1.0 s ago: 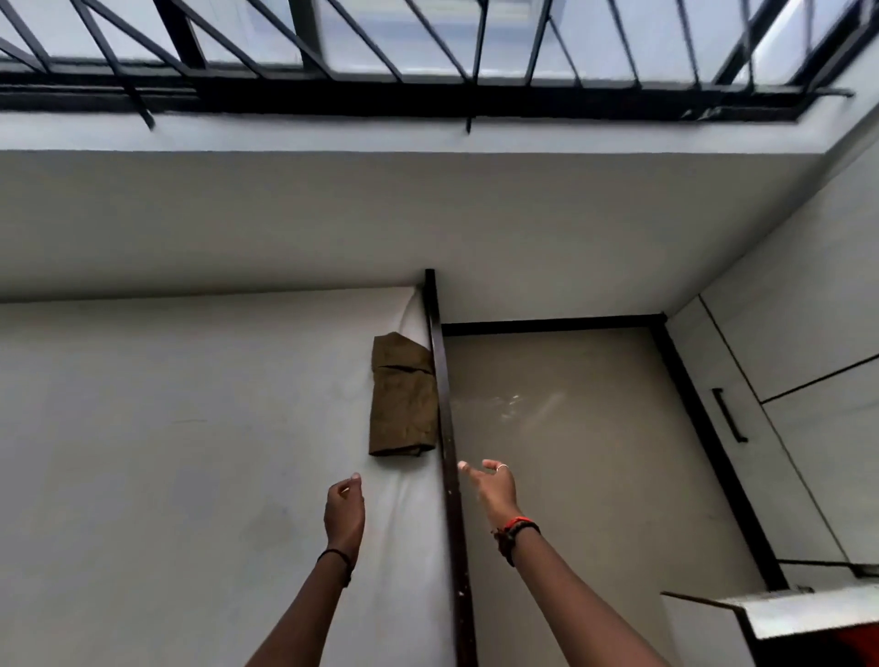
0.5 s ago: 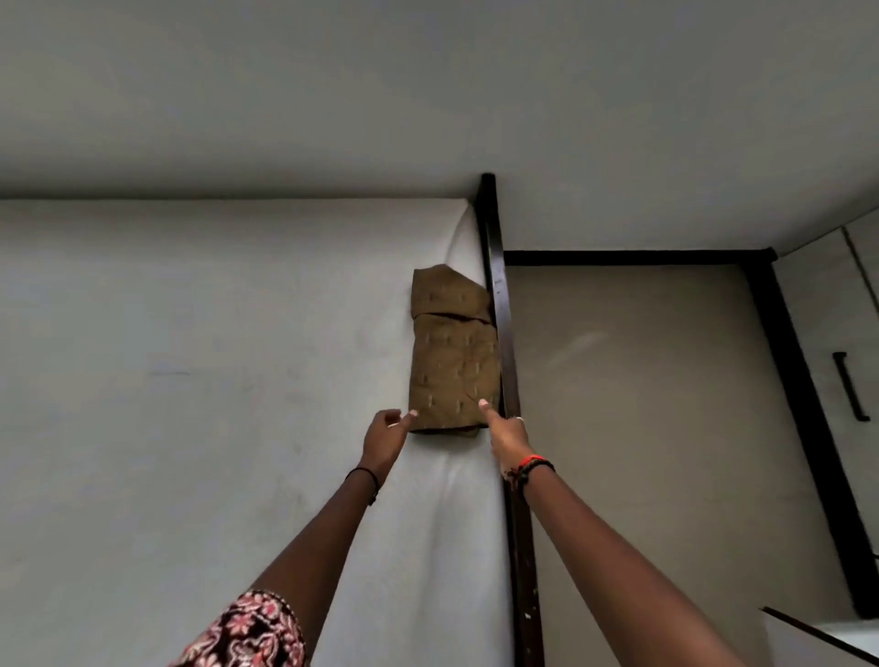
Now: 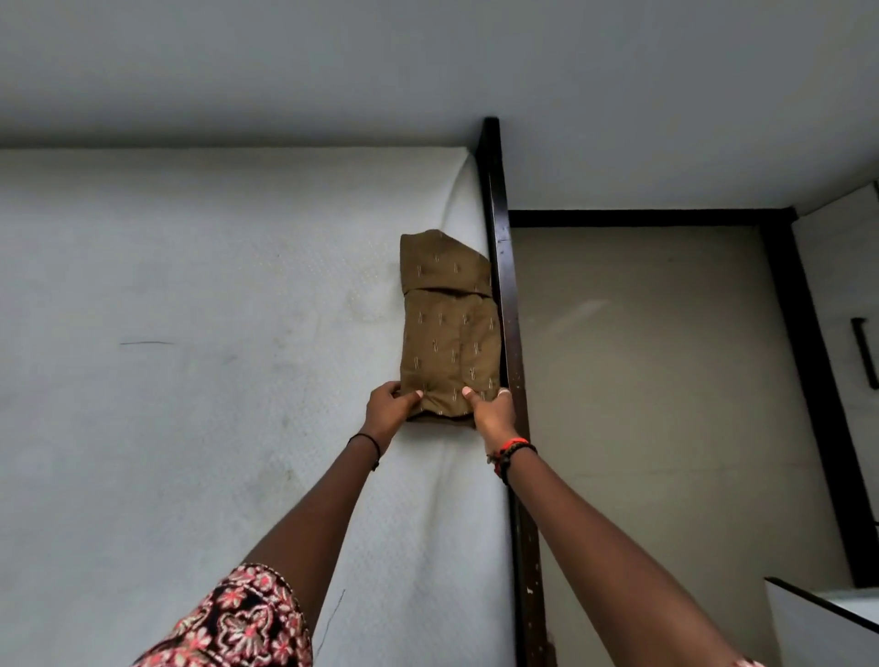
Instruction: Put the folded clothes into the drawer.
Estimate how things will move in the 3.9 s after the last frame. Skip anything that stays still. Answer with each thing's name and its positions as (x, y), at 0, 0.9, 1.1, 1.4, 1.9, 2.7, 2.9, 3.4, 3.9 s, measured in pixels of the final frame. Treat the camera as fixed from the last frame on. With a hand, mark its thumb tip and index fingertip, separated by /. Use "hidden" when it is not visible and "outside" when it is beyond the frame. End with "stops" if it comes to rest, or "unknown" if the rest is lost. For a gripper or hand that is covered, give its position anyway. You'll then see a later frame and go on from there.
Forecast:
folded brown garment: (449, 327) (422, 471) (425, 474) (466, 500) outside hidden hidden hidden outside
left hand: (419, 394)/(416, 391) (402, 457)/(388, 441) (404, 463)/(388, 441) (438, 480)/(418, 449) (747, 605)/(676, 519) outside outside outside outside
right hand: (464, 390)/(492, 392) (439, 446)/(461, 439) (438, 458)/(452, 445) (481, 480)/(490, 459) (802, 617)/(760, 551) outside outside outside outside

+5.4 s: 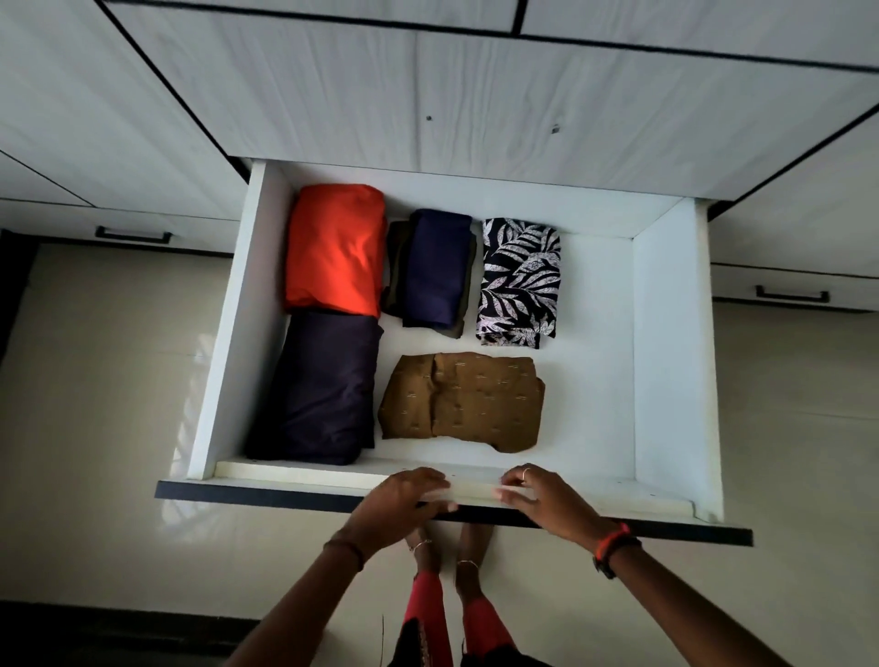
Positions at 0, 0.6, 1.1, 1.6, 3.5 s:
white drawer with black front edge: (464, 351) (472, 349) (477, 322) (480, 298) (476, 203)
left hand: (449, 501)/(451, 480) (443, 503)/(453, 479) (443, 450)/(451, 431) (450, 410)/(450, 400) (422, 221)/(453, 255)
right hand: (490, 493)/(500, 484) (505, 516)/(489, 481) (522, 462)/(495, 435) (521, 415)/(497, 390) (554, 256)/(552, 263)

